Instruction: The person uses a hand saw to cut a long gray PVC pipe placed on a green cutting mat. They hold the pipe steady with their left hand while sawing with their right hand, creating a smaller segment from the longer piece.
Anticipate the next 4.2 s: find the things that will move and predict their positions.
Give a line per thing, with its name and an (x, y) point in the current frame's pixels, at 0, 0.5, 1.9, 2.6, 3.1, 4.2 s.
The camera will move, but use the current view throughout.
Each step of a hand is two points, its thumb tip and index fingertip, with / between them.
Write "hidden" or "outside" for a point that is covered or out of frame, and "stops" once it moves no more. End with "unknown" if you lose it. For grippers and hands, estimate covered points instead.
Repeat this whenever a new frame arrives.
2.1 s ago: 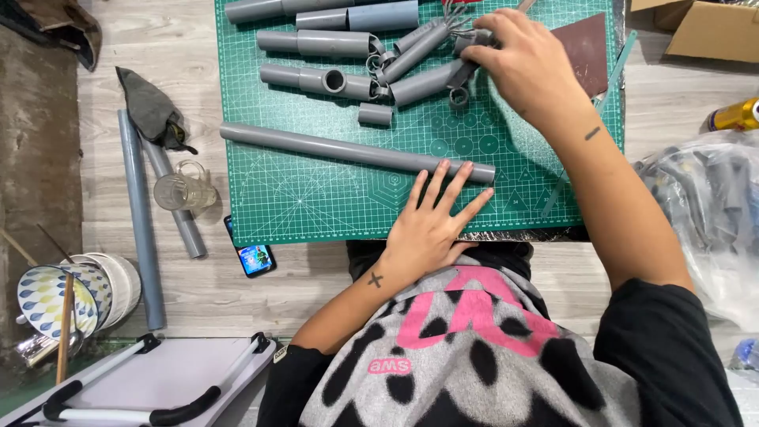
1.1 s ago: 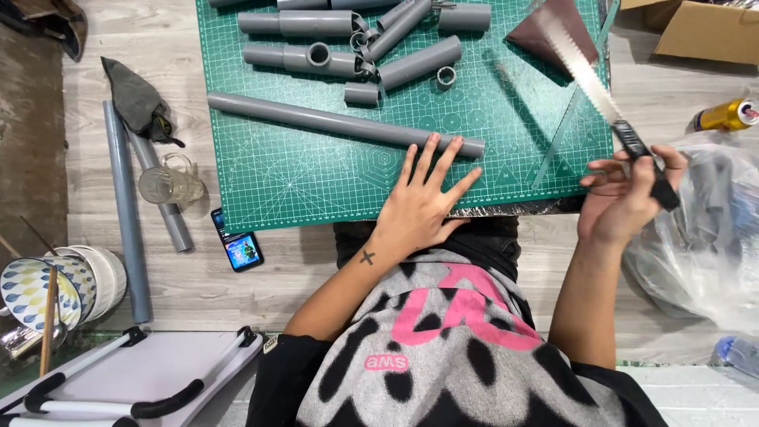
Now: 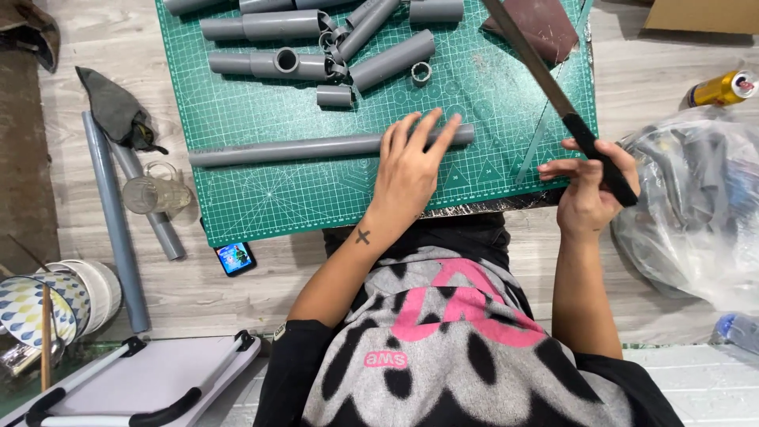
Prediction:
long gray PVC pipe: (332, 147) (333, 151) (340, 164) (332, 182) stops
hand saw with black handle: (561, 104) (608, 106) (616, 124) (681, 117) (659, 113) (646, 123)
left hand: (419, 149)/(454, 117) (443, 150)/(439, 132) (453, 168)/(449, 143) (228, 198)/(211, 173) (238, 188)/(212, 164) (308, 165)/(238, 145)
right hand: (595, 159)/(599, 144) (588, 172)/(584, 157) (559, 193)/(554, 176) (638, 141)/(638, 149) (597, 146)/(595, 132) (606, 142)/(600, 131)

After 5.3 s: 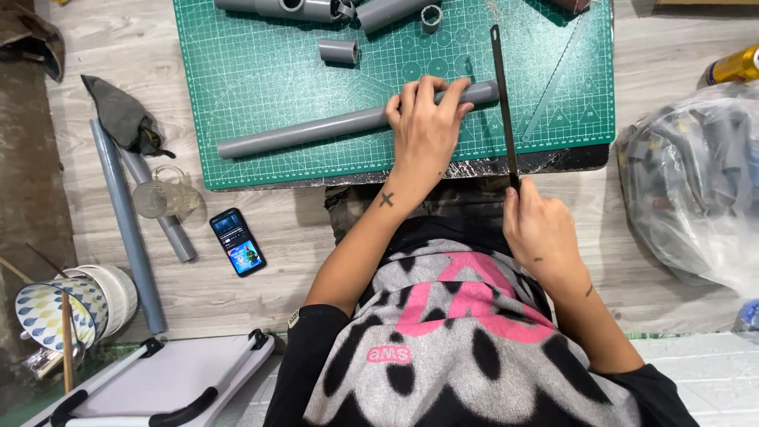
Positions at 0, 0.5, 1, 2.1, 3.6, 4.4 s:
hand saw with black handle: (505, 109) (518, 93) (500, 98) (495, 94) (499, 80) (499, 80)
right hand: (510, 191)/(521, 207) (522, 175)/(530, 189) (508, 181)/(520, 195) (504, 177)/(512, 181) (502, 160)/(514, 174) (499, 163)/(510, 173)

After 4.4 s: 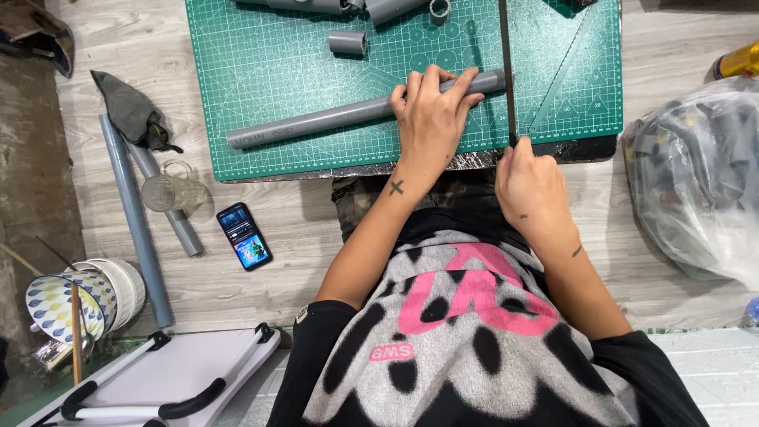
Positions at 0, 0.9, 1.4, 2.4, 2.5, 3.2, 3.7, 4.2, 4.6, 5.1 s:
hand saw with black handle: (508, 71) (509, 94) (513, 111) (516, 119) (515, 119) (508, 82) (506, 59) (509, 62) (510, 93) (572, 76)
right hand: (507, 154)/(518, 164) (509, 181)/(521, 188) (514, 197)/(525, 210) (517, 207)/(529, 218) (516, 204)/(529, 218) (512, 169)/(523, 181) (505, 137)/(517, 150) (506, 138)/(519, 151) (510, 181)/(519, 192) (574, 149)/(580, 160)

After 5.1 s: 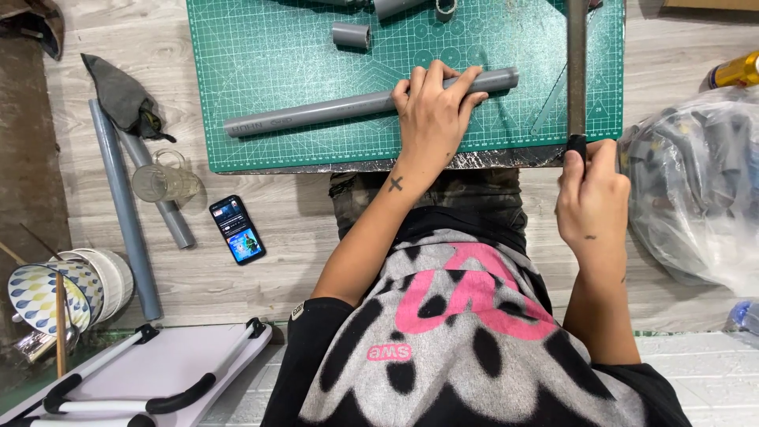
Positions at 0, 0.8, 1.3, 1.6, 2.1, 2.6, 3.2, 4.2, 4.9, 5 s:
hand saw with black handle: (576, 78) (512, 81) (513, 77) (513, 77) (514, 79) (514, 85) (513, 81) (512, 79) (514, 75) (513, 71)
right hand: (575, 152)/(581, 163) (517, 166)/(529, 181) (515, 162)/(525, 178) (514, 159)/(524, 177) (512, 165)/(522, 183) (510, 170)/(521, 187) (511, 166)/(523, 183) (512, 163)/(522, 182) (510, 161)/(522, 179) (509, 159)/(522, 176)

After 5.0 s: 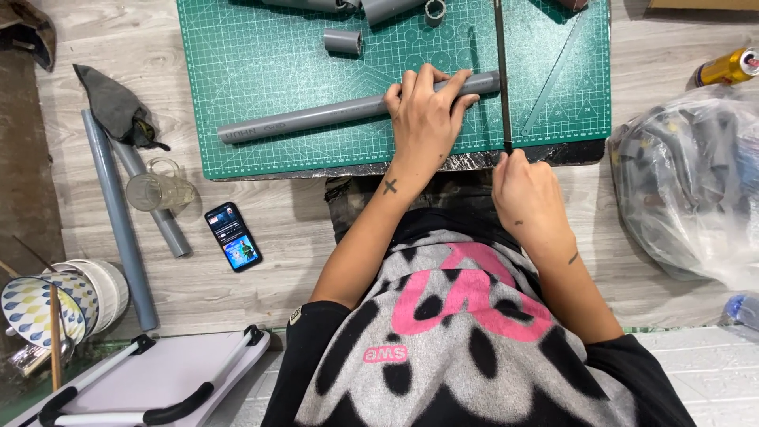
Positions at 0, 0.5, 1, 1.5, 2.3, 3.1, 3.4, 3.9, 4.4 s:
hand saw with black handle: (503, 74) (503, 65) (501, 60) (501, 56) (501, 67) (501, 74) (501, 63) (501, 51) (501, 52)
right hand: (502, 159)/(514, 176) (502, 144)/(512, 161) (497, 130)/(507, 151) (497, 117)/(507, 139) (500, 141)/(510, 159) (500, 150)/(510, 168) (498, 124)/(507, 143) (496, 104)/(503, 127) (497, 112)/(506, 133)

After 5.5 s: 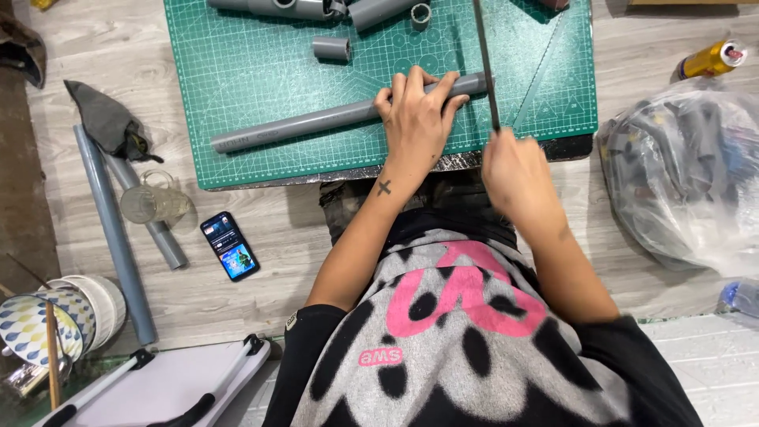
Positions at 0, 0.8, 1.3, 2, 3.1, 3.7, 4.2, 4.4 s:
long gray PVC pipe: (353, 114) (350, 115) (352, 116) (367, 130) (367, 130) (367, 130) (366, 122) (364, 122)
hand saw with black handle: (486, 64) (485, 52) (485, 39) (651, 63) (619, 78) (669, 101) (516, 88) (503, 96)
left hand: (464, 96)/(454, 77) (463, 95)/(453, 75) (466, 96)/(454, 80) (458, 99)/(458, 67) (218, 174)/(196, 170) (425, 159)/(406, 113) (458, 104)/(466, 78) (465, 102)/(468, 83)
right hand: (491, 137)/(499, 158) (489, 130)/(499, 149) (491, 112)/(494, 136) (613, 130)/(616, 146) (596, 115)/(582, 136) (647, 130)/(619, 147) (527, 167)/(521, 179) (514, 169)/(523, 188)

